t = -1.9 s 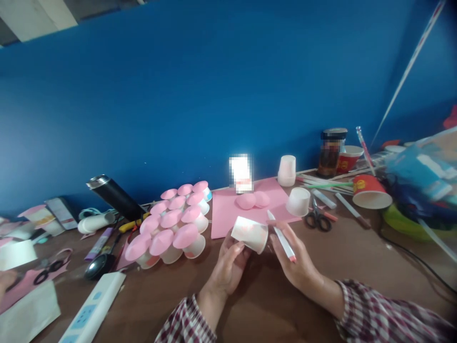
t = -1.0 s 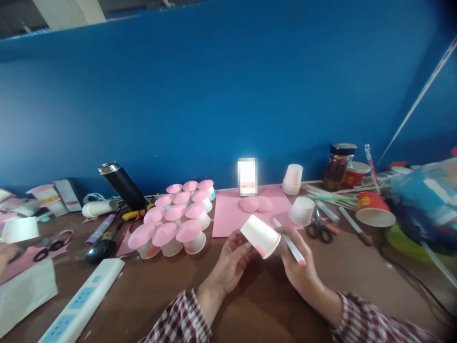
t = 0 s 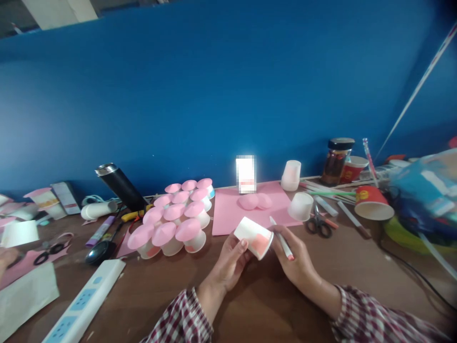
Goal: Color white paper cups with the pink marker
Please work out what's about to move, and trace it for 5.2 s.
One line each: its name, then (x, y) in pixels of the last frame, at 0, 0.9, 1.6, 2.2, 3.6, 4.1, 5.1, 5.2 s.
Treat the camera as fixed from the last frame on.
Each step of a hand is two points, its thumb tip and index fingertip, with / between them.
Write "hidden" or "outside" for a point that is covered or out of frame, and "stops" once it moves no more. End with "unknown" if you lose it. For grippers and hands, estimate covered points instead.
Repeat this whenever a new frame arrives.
white paper cup with pink coloring: (253, 237) (254, 239) (231, 222) (229, 238) (293, 169) (292, 172) stops
white paper cup: (301, 206) (301, 206) (301, 206) (301, 206) (301, 206) (301, 206) (285, 213) (272, 228)
pink marker with white barrel: (282, 239) (288, 237) (286, 239) (283, 236) hidden (261, 243) (314, 208) (299, 219)
left hand: (247, 239)/(251, 224) (237, 231)/(244, 220) (225, 223)/(244, 231) (209, 237)/(215, 233) (302, 162)/(293, 158) (304, 142)/(291, 138) (276, 244)/(261, 221) (279, 246)/(258, 220)

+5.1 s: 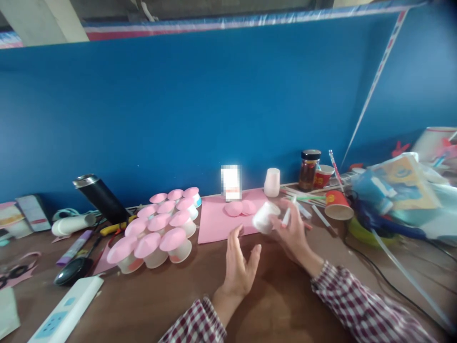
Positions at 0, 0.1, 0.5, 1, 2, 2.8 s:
white paper cup: (266, 217) (254, 232) (248, 241) (240, 233) (238, 238) (237, 237)
pink marker with white barrel: (288, 212) (276, 222) (271, 228) (267, 234) (271, 248) (271, 244)
left hand: (256, 247)/(243, 226) (260, 248)/(240, 225) (256, 250)/(240, 229) (233, 234)/(234, 222) (228, 229)/(240, 230) (226, 227)/(239, 230)
right hand: (271, 215)/(279, 202) (262, 226)/(266, 212) (256, 235)/(260, 220) (255, 238)/(254, 227) (262, 245)/(254, 237) (259, 243)/(256, 243)

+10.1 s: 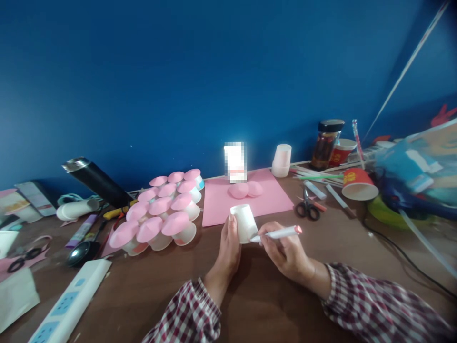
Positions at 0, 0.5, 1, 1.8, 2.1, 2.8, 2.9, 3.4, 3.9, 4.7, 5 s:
pink marker with white barrel: (276, 234) (280, 226) (281, 221) (278, 233) (279, 230) (278, 229) (278, 231) (278, 231) (277, 232) (286, 223) (276, 192)
left hand: (236, 224)/(237, 214) (229, 219)/(233, 210) (227, 212)/(243, 212) (230, 211)/(243, 218) stops
right hand: (264, 235)/(260, 241) (268, 227)/(266, 233) (270, 221)/(268, 229) (264, 231)/(259, 228) (265, 230)/(260, 229) (264, 230)/(259, 230) (264, 231)/(259, 230) (264, 230)/(259, 232) (264, 231)/(260, 233) (273, 221)/(267, 219) (271, 193)/(266, 186)

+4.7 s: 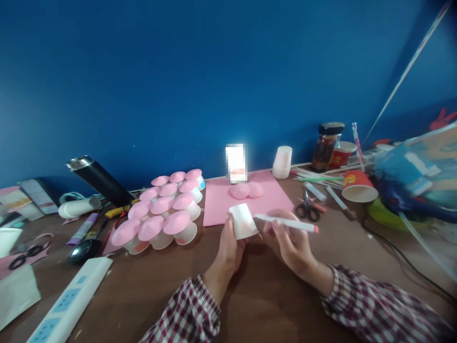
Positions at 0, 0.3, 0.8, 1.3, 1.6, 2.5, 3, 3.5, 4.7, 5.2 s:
pink marker with white barrel: (287, 223) (277, 193) (272, 190) (267, 193) (268, 193) (283, 216) (277, 224) (278, 221) (277, 226) (280, 224)
right hand: (274, 221)/(268, 219) (272, 194)/(267, 187) (270, 192)/(264, 184) (269, 198)/(259, 186) (269, 196)/(260, 185) (271, 212)/(264, 211) (266, 223)/(264, 225) (267, 221)/(265, 223) (264, 225)/(262, 228) (266, 223)/(264, 227)

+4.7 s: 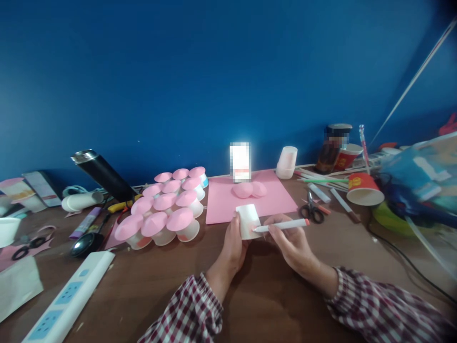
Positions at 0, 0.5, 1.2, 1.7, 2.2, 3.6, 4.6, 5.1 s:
left hand: (237, 210)/(253, 219) (238, 211)/(253, 218) (238, 213)/(253, 219) (240, 212)/(253, 220) (238, 211)/(252, 220) (235, 210)/(250, 214) (231, 211)/(246, 212) (232, 211)/(247, 211)
right hand: (268, 224)/(266, 227) (271, 222)/(267, 226) (270, 223)/(267, 226) (267, 226)/(265, 231) (268, 225)/(266, 231) (270, 219)/(269, 228) stops

